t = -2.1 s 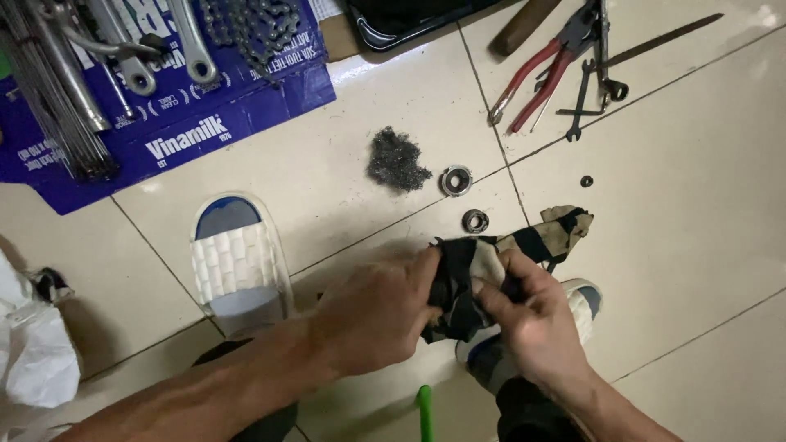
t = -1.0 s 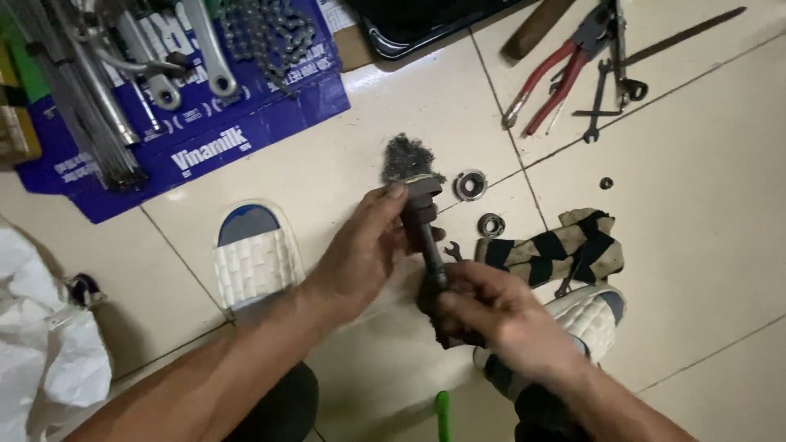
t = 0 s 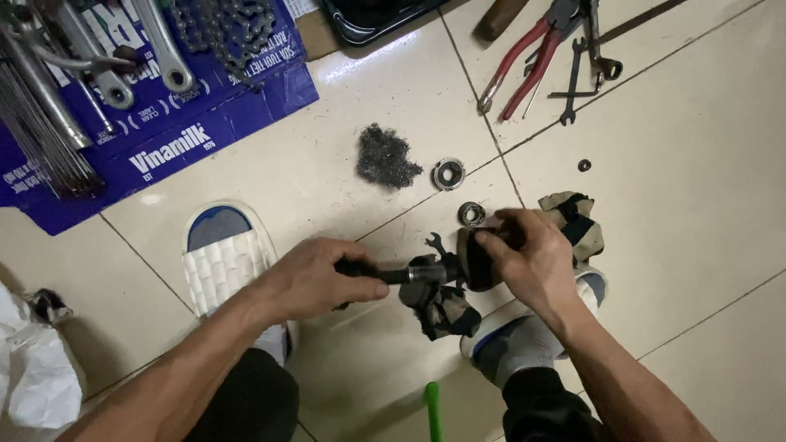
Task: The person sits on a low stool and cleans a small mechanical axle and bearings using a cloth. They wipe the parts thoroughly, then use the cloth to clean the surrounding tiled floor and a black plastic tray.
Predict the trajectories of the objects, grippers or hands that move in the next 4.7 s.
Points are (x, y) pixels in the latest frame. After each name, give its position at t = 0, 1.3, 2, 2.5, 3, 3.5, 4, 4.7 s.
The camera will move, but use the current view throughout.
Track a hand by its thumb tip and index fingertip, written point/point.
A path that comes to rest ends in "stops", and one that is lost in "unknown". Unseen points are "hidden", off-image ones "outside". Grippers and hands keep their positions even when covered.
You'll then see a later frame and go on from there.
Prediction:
dark metal axle: (387, 274) (397, 263) (381, 268) (378, 253) (377, 246) (374, 253) (380, 240) (376, 242)
small metal bearing: (472, 215) (424, 260) (406, 269) (393, 248) (391, 241) (412, 250) (497, 189) hidden
silver-rimmed bearing cup: (448, 173) (448, 173) (448, 173) (448, 173) (448, 173) (448, 173) (448, 173) (446, 199)
left hand: (387, 288)/(372, 290) (400, 295)/(391, 273) (401, 299)/(413, 267) (380, 265)/(401, 250) (378, 266)/(388, 236) (396, 276)/(400, 240) (389, 258)/(385, 239) (386, 258)/(384, 245)
right hand: (472, 239)/(496, 217) (435, 282)/(429, 242) (426, 308)/(430, 247) (463, 201)/(493, 167) (449, 205)/(467, 153) (398, 290)/(392, 236) (483, 203)/(499, 171) (452, 227)/(451, 182)

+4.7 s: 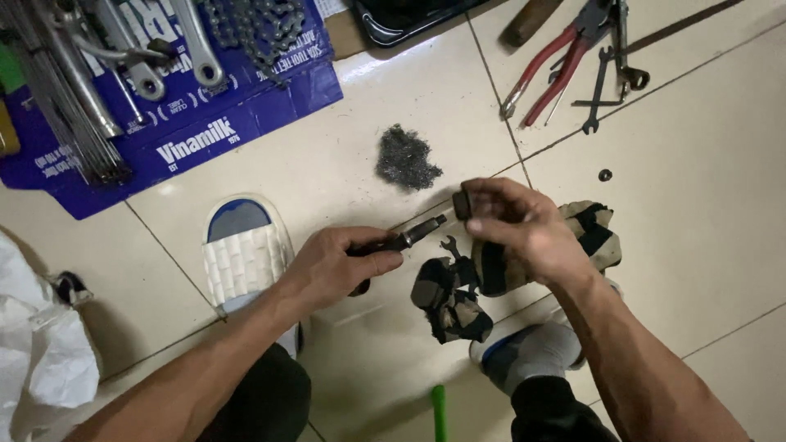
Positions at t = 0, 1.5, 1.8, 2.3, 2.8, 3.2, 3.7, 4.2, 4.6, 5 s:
dark metal axle: (391, 244) (392, 260) (391, 261) (391, 256) (395, 262) (397, 252) (398, 249) (396, 251) (396, 259) (404, 264)
small metal bearing: hidden (509, 195) (509, 196) (503, 204) (503, 204) (503, 204) (503, 204) (485, 223) (453, 238) (437, 252)
silver-rimmed bearing cup: (463, 204) (413, 257) (413, 257) (414, 254) (435, 264) (538, 177) stops
left hand: (401, 261)/(398, 248) (401, 271)/(407, 257) (400, 274)/(404, 257) (401, 280)/(408, 243) (413, 289)/(422, 255) (408, 275)/(412, 256) (412, 269)/(407, 254) (409, 270)/(406, 253) (413, 276)/(412, 256) (423, 285)/(425, 259)
right hand: (467, 232)/(467, 187) (501, 208)/(537, 172) (493, 211)/(516, 180) (487, 223)/(523, 176) (429, 307)/(425, 242) (513, 191)/(552, 162) (480, 219)/(527, 188) (478, 241)/(489, 196) (458, 266)/(457, 223) (442, 277)/(440, 238)

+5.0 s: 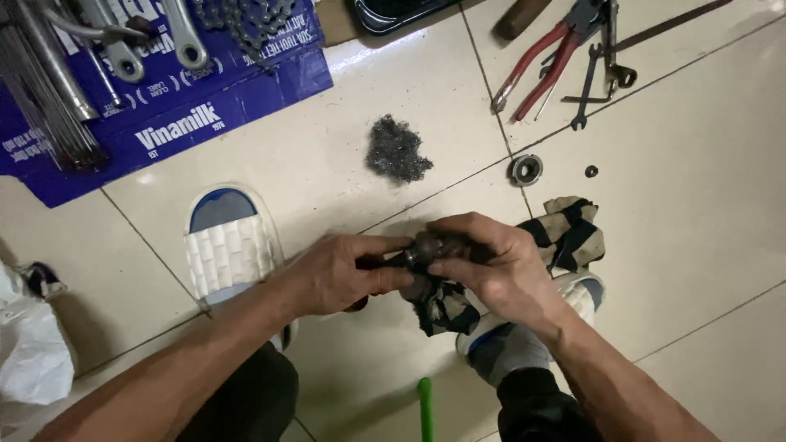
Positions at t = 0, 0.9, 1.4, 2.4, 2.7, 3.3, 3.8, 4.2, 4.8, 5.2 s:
small metal bearing: (427, 247) (401, 266) (419, 265) hidden hidden (407, 264) (405, 258) (405, 264) stops
silver-rimmed bearing cup: (526, 169) (518, 166) (478, 240) (428, 266) (426, 264) (432, 267) (427, 264) (426, 266) (426, 266) (421, 270)
small dark nut: (591, 171) (591, 171) (591, 171) (591, 171) (591, 171) (591, 171) (526, 213) (447, 264) (445, 265) hidden
left hand: (413, 280)/(414, 253) (402, 287)/(412, 251) (399, 291)/(408, 255) (405, 299)/(427, 250) (409, 295)/(429, 253) (415, 292)/(418, 263) (416, 286)/(413, 256) (414, 290)/(408, 256) (410, 292)/(404, 248) (410, 296)/(400, 255)
right hand: (432, 272)/(430, 233) (499, 195)/(519, 149) (483, 275)/(477, 213) (442, 305)/(452, 229) (436, 302)/(445, 227) (588, 181)/(614, 169) (504, 238)/(508, 214) (455, 280)/(448, 259) (452, 272)/(445, 255) (449, 269)/(441, 272)

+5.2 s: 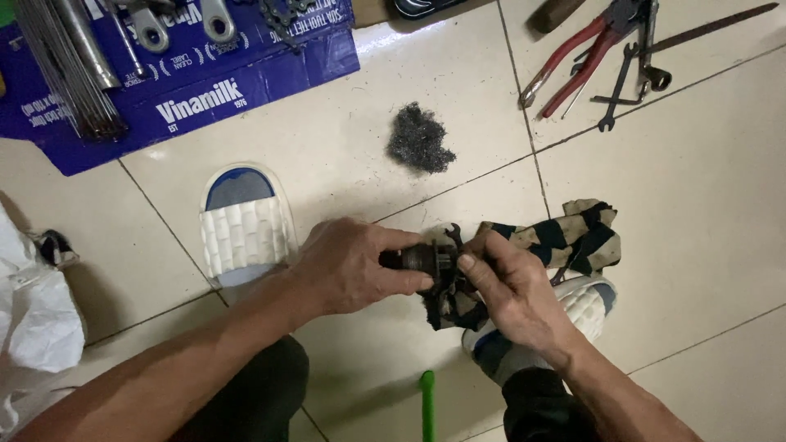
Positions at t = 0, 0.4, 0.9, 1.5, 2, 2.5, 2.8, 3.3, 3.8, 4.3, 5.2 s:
dark metal axle: (399, 259) (398, 258) (402, 252) (401, 253) (399, 255) (404, 253) (406, 252) (406, 250) (406, 256) (414, 234) hidden
silver-rimmed bearing cup: (442, 262) (439, 264) (442, 258) (446, 257) (442, 260) (447, 259) (448, 258) (451, 252) (449, 254) (459, 232) hidden
long black and beige striped cloth: (555, 242) (555, 242) (555, 242) (555, 242) (555, 242) (555, 242) (555, 242) (555, 242) (555, 242) (597, 250) outside
left hand: (427, 286)/(416, 244) (424, 286)/(428, 267) (421, 284)/(438, 245) (422, 281)/(430, 250) (422, 286)/(435, 249) (422, 287)/(436, 250) (424, 283)/(423, 243) (424, 280)/(429, 242) (426, 279)/(411, 259) (432, 261)/(434, 257) unknown
right hand: (467, 263)/(457, 265) (463, 283)/(457, 267) (463, 248)/(467, 279) (468, 244)/(463, 277) (462, 253)/(452, 269) (470, 264)/(457, 262) (467, 254)/(450, 251) (468, 251)/(453, 259) (468, 239)/(441, 254) (488, 271)/(502, 223) (752, 362)/(744, 334)

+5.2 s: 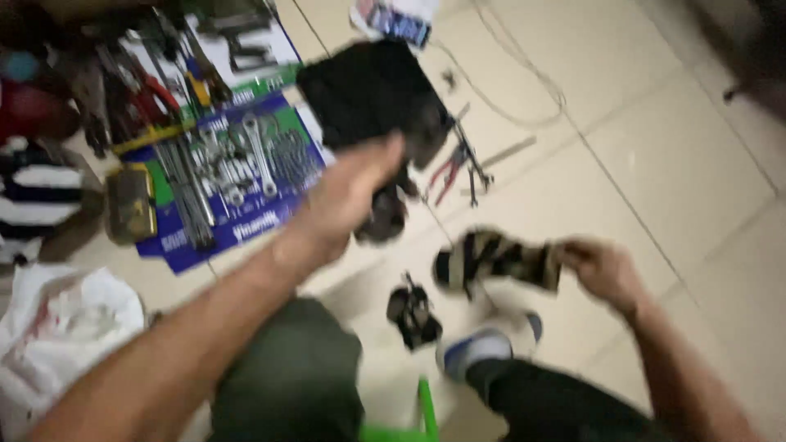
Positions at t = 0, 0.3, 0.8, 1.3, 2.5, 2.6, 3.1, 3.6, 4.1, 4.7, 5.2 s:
dark metal axle: (399, 178) (491, 170) (452, 273) (468, 256) (484, 299) (486, 311) (501, 339) (492, 344) (508, 289) (502, 338) (496, 314)
small metal bearing: hidden hidden (471, 241) hidden (516, 287) (517, 301) (520, 296) (523, 290) (526, 285) (537, 336) (526, 310)
silver-rimmed bearing cup: (421, 129) (440, 158) (481, 220) (494, 213) (550, 282) hidden hidden hidden (571, 287) (575, 340) (563, 311)
small dark nut: hidden hidden hidden hidden hidden hidden hidden hidden (604, 276) (599, 290) (596, 303)
small ragged black and beige rag: (414, 316) (414, 316) (426, 314) (532, 281) (589, 302) (602, 311) (612, 346) (611, 365) (618, 313) (607, 350) (596, 329)
long black and beige striped cloth: (497, 260) (533, 238) (558, 296) hidden hidden hidden hidden hidden hidden hidden hidden
left hand: (392, 153)/(412, 156) (504, 116)/(529, 122) (456, 231)/(479, 236) (483, 229)/(481, 229) (537, 320)/(542, 268) (536, 339)/(550, 285) (534, 329)/(541, 325) (536, 356)/(506, 367) (548, 331)/(551, 258) (541, 374)/(579, 318) (552, 354)/(557, 268)
right hand: (562, 256)/(559, 248) (520, 278)/(534, 260) (431, 314)/(437, 306) (572, 290)/(561, 236) (606, 295)/(610, 246) (601, 316)/(642, 217) (593, 331)/(629, 260) (602, 341)/(613, 307) (652, 310)/(647, 245) (595, 340)/(601, 306) (610, 317)/(606, 269)

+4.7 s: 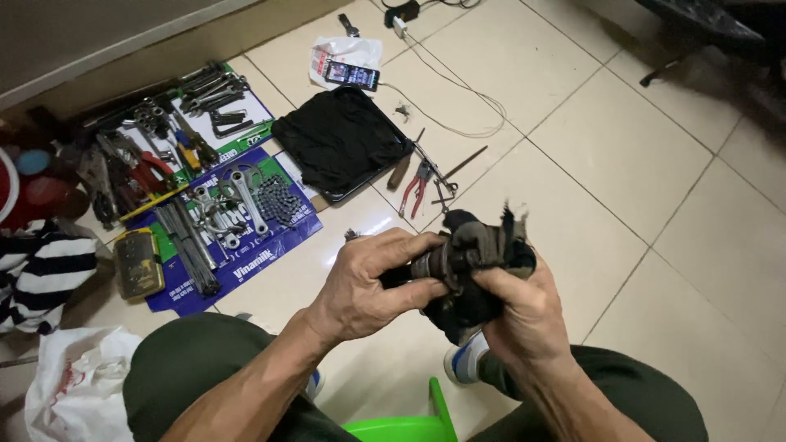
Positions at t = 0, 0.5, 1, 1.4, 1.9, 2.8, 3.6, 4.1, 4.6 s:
dark metal axle: (403, 273) (395, 257) (397, 267) (397, 271) (401, 273) (407, 269) (410, 268) (412, 272) (404, 273)
small metal bearing: (425, 266) (414, 251) (419, 260) (422, 262) (422, 266) (424, 264) (428, 263) (422, 267) (418, 267)
silver-rimmed bearing cup: (450, 263) (437, 245) (445, 253) (444, 257) (444, 256) (443, 256) (452, 256) (452, 260) (445, 252)
small ragged black and beige rag: (479, 270) (481, 267) (478, 269) (467, 278) (471, 259) (485, 247) (490, 280) (470, 269) (474, 302)
left hand: (437, 295)/(446, 246) (437, 276)/(427, 220) (443, 285)/(434, 235) (446, 287)/(439, 241) (437, 285)/(433, 250) (437, 279)/(430, 251) (444, 286)/(437, 253) (436, 291)/(426, 260) (424, 295)/(416, 250)
right hand: (482, 274)/(481, 250) (498, 262)/(488, 231) (488, 252)/(482, 237) (480, 265)/(471, 239) (462, 263)/(492, 209) (495, 254)/(494, 237) (467, 282)/(480, 235) (481, 232)/(474, 222) (475, 250)/(458, 251)

